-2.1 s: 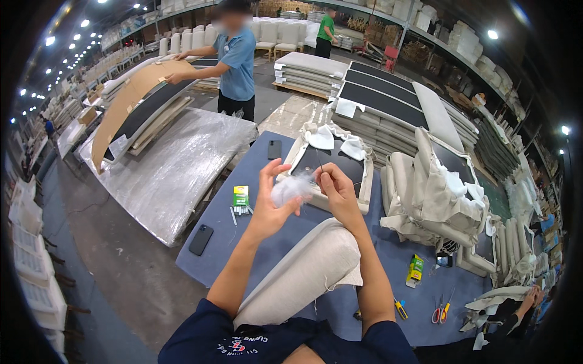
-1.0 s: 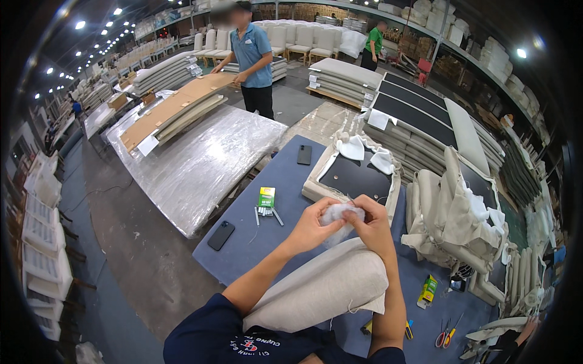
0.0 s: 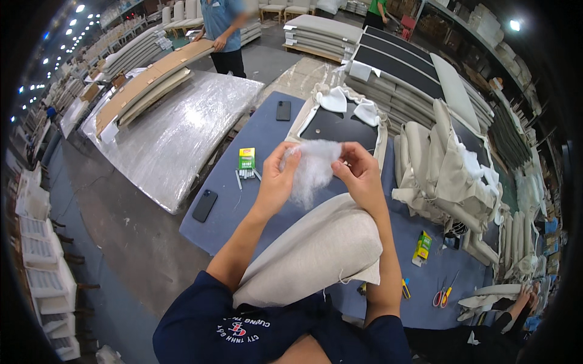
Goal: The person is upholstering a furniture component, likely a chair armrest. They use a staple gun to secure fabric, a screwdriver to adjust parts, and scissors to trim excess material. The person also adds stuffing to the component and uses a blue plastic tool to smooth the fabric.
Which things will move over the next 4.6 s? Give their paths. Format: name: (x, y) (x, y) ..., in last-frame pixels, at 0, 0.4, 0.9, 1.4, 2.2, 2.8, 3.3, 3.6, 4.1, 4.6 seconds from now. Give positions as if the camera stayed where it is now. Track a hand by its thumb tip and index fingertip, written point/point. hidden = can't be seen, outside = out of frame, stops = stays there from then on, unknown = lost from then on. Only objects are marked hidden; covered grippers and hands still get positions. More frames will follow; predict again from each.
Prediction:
beige upholstered seat cushion: (312, 253) (312, 253) (312, 253) (312, 253) (302, 238) (314, 246) (313, 244) (317, 248) (310, 249) (302, 248)
wad of white stuffing: (312, 167) (314, 170) (318, 171) (312, 168) (309, 196) (307, 205) (304, 206) (286, 227) (312, 216) (299, 204)
thin metal stuffing needle: (329, 143) (333, 146) (333, 147) (331, 153) (396, 201) (377, 200) (406, 240) (423, 266) (401, 262) (369, 246)
tuft of white stuffing: hidden hidden hidden hidden (364, 179) (359, 184) (371, 207) (385, 250) (344, 258) (318, 235)
left hand: (299, 152)/(305, 152) (314, 163)/(309, 161) (322, 168)/(321, 162) (314, 165)/(313, 160) (315, 202)/(322, 197) (321, 217)/(331, 194) (319, 217)/(325, 195) (308, 238)/(304, 227) (330, 221)/(323, 212) (319, 214)/(307, 199)
right hand: (330, 159)/(331, 155) (324, 162)/(329, 163) (325, 164)/(327, 165) (320, 161)/(320, 161) (373, 170)/(371, 169) (365, 179)/(365, 176) (374, 207)/(374, 204) (398, 247)/(396, 242) (355, 248)/(362, 238) (350, 234)/(359, 219)

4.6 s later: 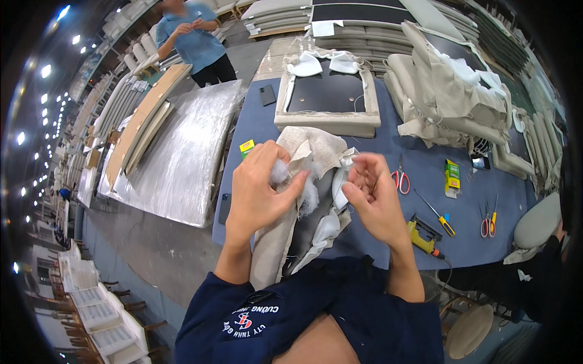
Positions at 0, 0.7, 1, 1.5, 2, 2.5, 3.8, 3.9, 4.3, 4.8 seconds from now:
beige upholstered seat cushion: (299, 214) (287, 215) (290, 215) (300, 222) (307, 211) (323, 223) (315, 227) (314, 226) (321, 229) (321, 230)
wad of white stuffing: (279, 172) (268, 171) (273, 182) (305, 199) (306, 151) (343, 157) (325, 160) (329, 157) (340, 160) (341, 162)
thin metal stuffing needle: (369, 190) (316, 181) (331, 190) (328, 188) (358, 206) hidden hidden hidden hidden hidden
tuft of white stuffing: (309, 196) (302, 188) (319, 176) (333, 177) hidden hidden hidden hidden hidden hidden
left hand: (304, 175)/(284, 164) (286, 166)/(272, 162) (286, 174)/(277, 174) (312, 193)/(303, 192) (308, 162)/(324, 135) (352, 189)/(367, 153) (338, 164)/(358, 153) (333, 162)/(358, 154) (332, 164)/(363, 157) (338, 167)/(363, 158)
right hand: (344, 184)/(349, 166) (331, 197)/(330, 189) (333, 198)/(332, 189) (335, 200)/(333, 191) (357, 211)/(357, 206) (383, 215)/(388, 220) (380, 221)/(380, 217) (378, 222)/(379, 221) (382, 222)/(382, 220) (383, 222)/(385, 223)

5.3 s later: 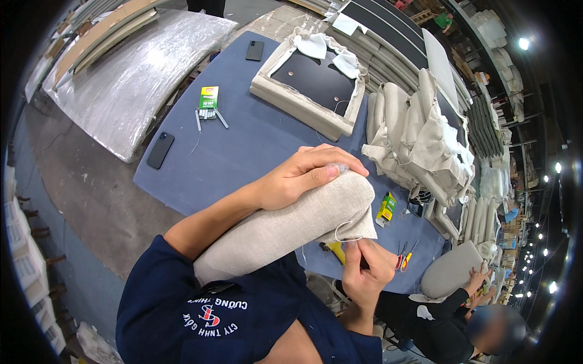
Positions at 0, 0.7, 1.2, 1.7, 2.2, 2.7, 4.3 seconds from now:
beige upholstered seat cushion: (287, 226) (290, 226) (290, 226) (293, 224) (285, 228) (290, 250) (287, 226)
thin metal stuffing needle: hidden hidden hidden hidden (376, 254) (385, 224) hidden
left hand: (338, 173)/(361, 175) (342, 174)/(363, 175) (342, 173)/(364, 176) (340, 173)/(360, 176) (353, 196)/(361, 187) (331, 287)/(350, 271) (344, 176)/(350, 133)
right hand: (350, 239)/(350, 240) (347, 238)/(348, 239) (357, 237)/(356, 237) (351, 235)/(352, 232) (382, 258)/(376, 253) (378, 233)/(371, 226) (343, 164)/(344, 152)

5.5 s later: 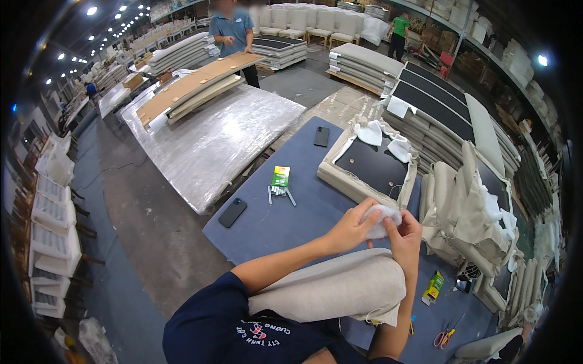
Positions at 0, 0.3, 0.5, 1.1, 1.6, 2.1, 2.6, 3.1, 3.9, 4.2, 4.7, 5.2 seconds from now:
beige upholstered seat cushion: (332, 287) (332, 287) (332, 287) (332, 287) (332, 287) (332, 287) (332, 287) (321, 249) (318, 250) (313, 246) stops
wad of white stuffing: (381, 220) (382, 219) (380, 220) (376, 214) (375, 213) (374, 219) (335, 204) (336, 223) (320, 206) (315, 200) (320, 210) (326, 218)
thin metal stuffing needle: hidden (400, 207) (394, 203) (397, 200) (390, 198) (389, 205) (447, 228) (438, 222) (419, 212) (408, 228) (372, 227) (355, 226)
tuft of white stuffing: hidden hidden hidden hidden hidden hidden (418, 228) (408, 238) (391, 221) (365, 236) (341, 214) (341, 221)
left hand: (383, 212)/(383, 212) (385, 216)/(382, 210) (383, 216)/(380, 213) (375, 208)/(373, 209) (375, 207)/(370, 207) (378, 207)/(373, 204) (335, 196)/(343, 198) (342, 251)/(362, 228) (344, 226)/(338, 215) (337, 200)/(321, 199) (336, 206)/(324, 203) (343, 212)/(331, 211)
right hand: (386, 219)/(386, 215) (391, 218)/(390, 216) (390, 220)/(389, 218) (389, 218)/(388, 213) (383, 216)/(382, 214) (380, 215)/(378, 215) (429, 226)/(426, 222) (412, 227)/(402, 221) (396, 220)/(385, 207) (365, 228)/(368, 219) (367, 234)/(370, 225) (358, 242)/(362, 235)

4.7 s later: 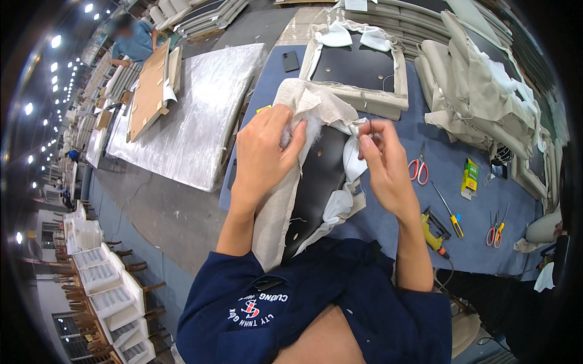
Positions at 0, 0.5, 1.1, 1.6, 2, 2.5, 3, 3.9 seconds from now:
beige upholstered seat cushion: (305, 177) (304, 179) (306, 174) (351, 206) (362, 213) stops
wad of white stuffing: (285, 137) (293, 143) (321, 151) (347, 158) (369, 151) hidden hidden (375, 147)
thin metal stuffing needle: (357, 130) (337, 137) (341, 143) hidden hidden hidden hidden hidden
left hand: (302, 124)/(285, 128) (310, 127)/(295, 133) (290, 112)/(305, 94) (366, 186)/(390, 131) (377, 170)/(406, 133) (375, 144)/(405, 138) (378, 150)/(407, 143) (374, 156)/(404, 143)
right hand: (354, 141)/(355, 128) (349, 154)/(350, 144) (349, 160)/(347, 149) (400, 218)/(400, 217) (416, 221)/(418, 221) (415, 221)/(417, 221) (419, 226)/(419, 227) (418, 225)/(421, 228)

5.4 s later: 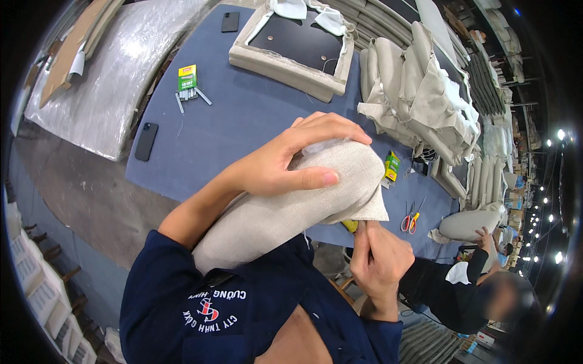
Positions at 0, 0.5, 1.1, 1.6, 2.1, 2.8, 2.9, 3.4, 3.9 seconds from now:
beige upholstered seat cushion: (291, 207) (289, 204) (287, 204) (282, 202) (273, 212) (269, 208) (267, 207) (276, 193) (274, 193)
wad of white stuffing: (319, 148) (314, 146) (304, 151) (301, 151) (280, 177) (281, 159) (279, 155) (250, 154) (238, 176)
thin metal stuffing needle: hidden hidden (388, 211) (378, 196) (374, 192) (372, 192) (370, 191) (365, 199) (369, 183)
left hand: (335, 189)/(362, 143) (332, 178)/(357, 142) (332, 181)/(356, 161) (332, 200)/(354, 172) (313, 223)/(337, 199) (308, 208)/(335, 176) (310, 201)/(336, 171) (288, 195)/(302, 146) (268, 220)/(301, 171)
right hand: (358, 228)/(361, 226) (355, 227)/(358, 216) (377, 218)/(373, 208) (367, 210)/(364, 199) (362, 207)/(359, 197) (360, 209)/(356, 198) (359, 209)/(355, 198) (356, 210)/(352, 199) (359, 199)/(353, 188)

